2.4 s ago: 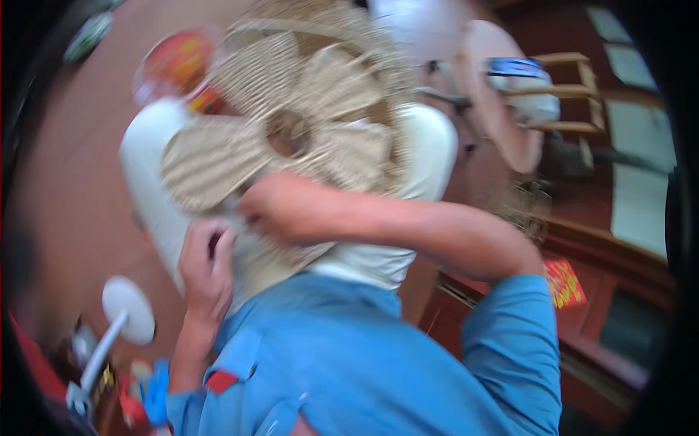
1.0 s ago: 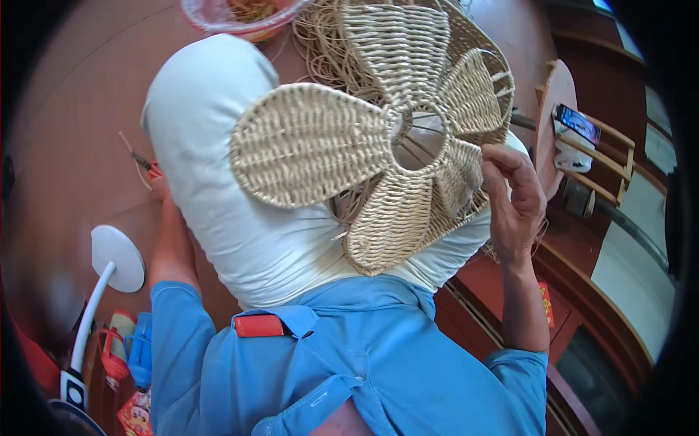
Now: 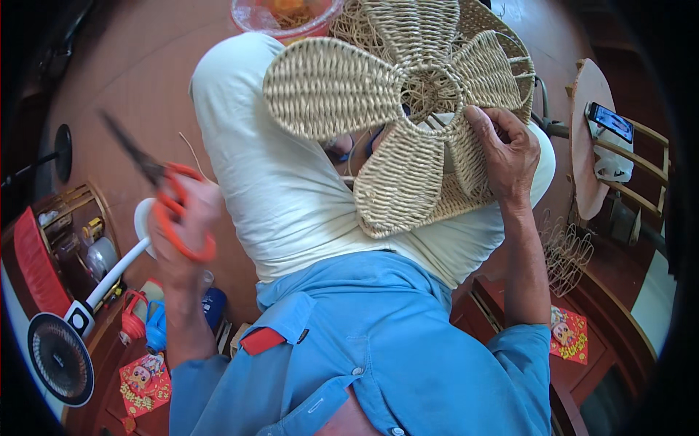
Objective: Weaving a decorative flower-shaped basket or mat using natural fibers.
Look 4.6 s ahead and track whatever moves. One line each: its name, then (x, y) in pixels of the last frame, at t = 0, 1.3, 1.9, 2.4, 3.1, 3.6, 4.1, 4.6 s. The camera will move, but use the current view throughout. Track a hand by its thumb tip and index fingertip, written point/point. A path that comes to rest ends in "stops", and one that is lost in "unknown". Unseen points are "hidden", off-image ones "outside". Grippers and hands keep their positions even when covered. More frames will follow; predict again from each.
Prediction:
flower-shaped woven basket: (421, 109) (431, 60) (429, 62) (431, 62) (436, 58) (437, 59) (432, 61) (432, 62)
orange-handled scissors: (166, 187) (289, 126) (282, 122) (281, 124) (230, 136) (283, 153) (287, 120) (287, 108)
left hand: (204, 186)/(204, 192) (260, 136)/(261, 107) (251, 130)/(253, 106) (253, 125)/(247, 120) (241, 130)/(233, 116) (277, 187)/(258, 182) (251, 119)/(260, 91) (247, 106)/(258, 81)
right hand: (471, 112)/(477, 113) (479, 71)/(477, 74) (479, 74)/(477, 76) (483, 73)/(480, 78) stops

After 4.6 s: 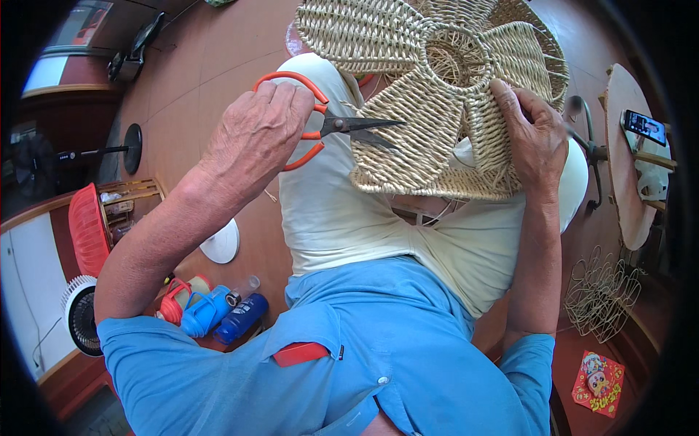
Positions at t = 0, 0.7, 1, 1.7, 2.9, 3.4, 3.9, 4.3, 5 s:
orange-handled scissors: (322, 124) (317, 113) (313, 105) (306, 109) (311, 126) (295, 161) (327, 151) (323, 149) (319, 150)
left hand: (290, 121)/(297, 102) (278, 106)/(290, 86) (278, 93)/(292, 75) (271, 105)/(278, 92) (285, 128)/(286, 117) (281, 181)/(274, 151) (300, 166)/(295, 141) (301, 158)/(291, 145) (299, 154)/(290, 154)

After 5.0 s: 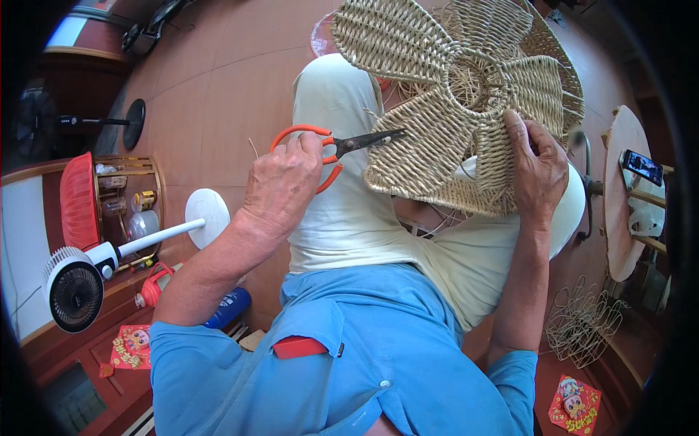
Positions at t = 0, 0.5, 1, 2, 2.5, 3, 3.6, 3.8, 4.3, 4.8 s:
orange-handled scissors: (332, 149) (319, 163) (347, 164) (359, 244) (382, 247) (405, 221) (409, 211) (407, 214) (332, 181) (327, 195)
left hand: (311, 151)/(303, 149) (319, 184)/(311, 184) (345, 195)/(338, 199) (360, 280)/(365, 287) (385, 285)/(385, 295) (412, 255)/(406, 272) (414, 246)/(408, 262) (415, 248)/(403, 266) (346, 218)/(357, 220) (308, 195)/(308, 198)
right hand: (510, 114)/(513, 124) (511, 116)/(515, 125) (513, 117)/(515, 124) (512, 116)/(515, 119) (508, 115)/(514, 114) (511, 116)/(510, 117) (510, 119)/(513, 120) (510, 120)/(512, 123) (510, 122)/(513, 129) (512, 129)/(513, 135)

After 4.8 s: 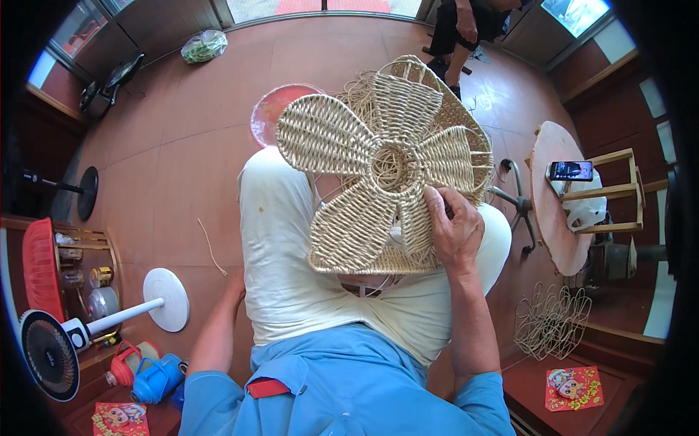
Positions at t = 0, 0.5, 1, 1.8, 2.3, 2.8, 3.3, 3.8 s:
flower-shaped woven basket: (393, 169) (409, 177) (402, 185) (391, 173) (372, 203) (372, 216) (379, 216) (379, 214)
left hand: (259, 271)/(259, 274) (281, 278)/(281, 277) (235, 222)/(242, 211) (331, 138)/(338, 150) (314, 140)/(315, 143) (316, 158)/(315, 162) (317, 276)/(315, 262) (312, 261)/(314, 258)
right hand: (431, 191)/(434, 194) (444, 197)/(440, 202) (435, 201)/(436, 203) (399, 227)/(421, 200) (361, 262)/(370, 231) (378, 283)/(378, 239) (389, 290)/(400, 258) (387, 289)/(394, 283)

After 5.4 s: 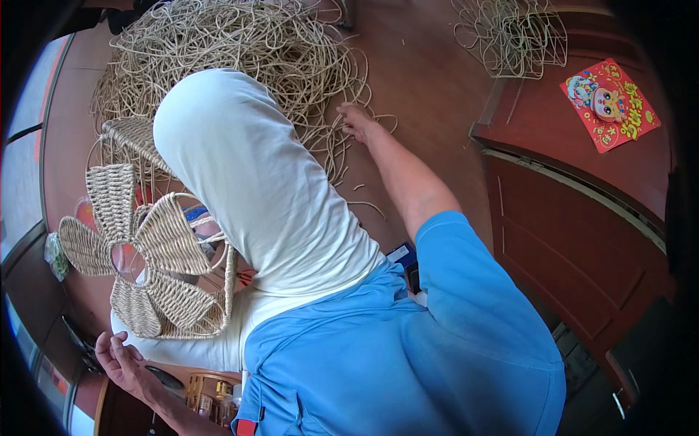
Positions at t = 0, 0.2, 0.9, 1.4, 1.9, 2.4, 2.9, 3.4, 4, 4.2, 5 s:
long strand of fiber rope: (366, 109) (364, 110) (437, 110) (149, 264) (152, 320) (148, 264) (201, 209) (191, 213) (126, 241) (133, 238) (210, 235)
left hand: (111, 341)/(105, 332) (103, 338)/(98, 328) (166, 322)/(159, 258) (172, 433)/(214, 404) outside/(208, 429) (117, 396)/(122, 394) (150, 393)/(152, 389) (157, 379)/(157, 377) (119, 330)/(140, 310) (108, 350)/(118, 339) (147, 390)/(152, 393)
right hand: (335, 107)/(342, 102) (355, 100)/(358, 98) (489, 78)/(465, 51) (255, 258)/(216, 227) (209, 228)/(187, 208) outside (328, 20)/(350, 18) (264, 30)/(289, 49) (210, 104)/(258, 95) (329, 22)/(364, 36) outside/(394, 14)

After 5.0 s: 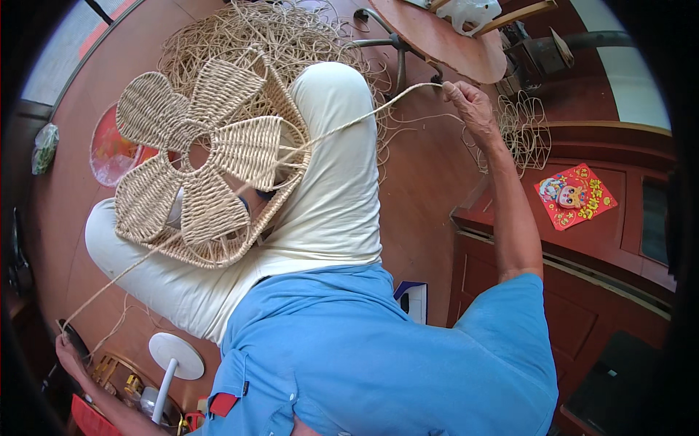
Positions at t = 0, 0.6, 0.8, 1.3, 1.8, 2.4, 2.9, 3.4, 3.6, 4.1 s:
long strand of fiber rope: (257, 182) (193, 293) (179, 276) (147, 269) (197, 226) (176, 215) (184, 212) (192, 229) (185, 227) (142, 294)
left hand: (63, 329)/(66, 336) (146, 249)/(164, 249) (169, 241)/(194, 247) (45, 332)/(39, 326) (189, 248)/(201, 229) (81, 282)/(91, 273) (87, 298)/(96, 288) (77, 303)/(84, 297) (79, 302)/(85, 296) (72, 328)/(82, 311)
right hand: (443, 82)/(445, 97) (200, 254)/(202, 242) (185, 235)/(198, 227) (207, 206)/(217, 198) (203, 214)/(205, 208) (285, 146)/(283, 161) (308, 130)/(294, 138) (327, 142)/(313, 157) (323, 150)/(312, 162) (179, 297)/(121, 229)

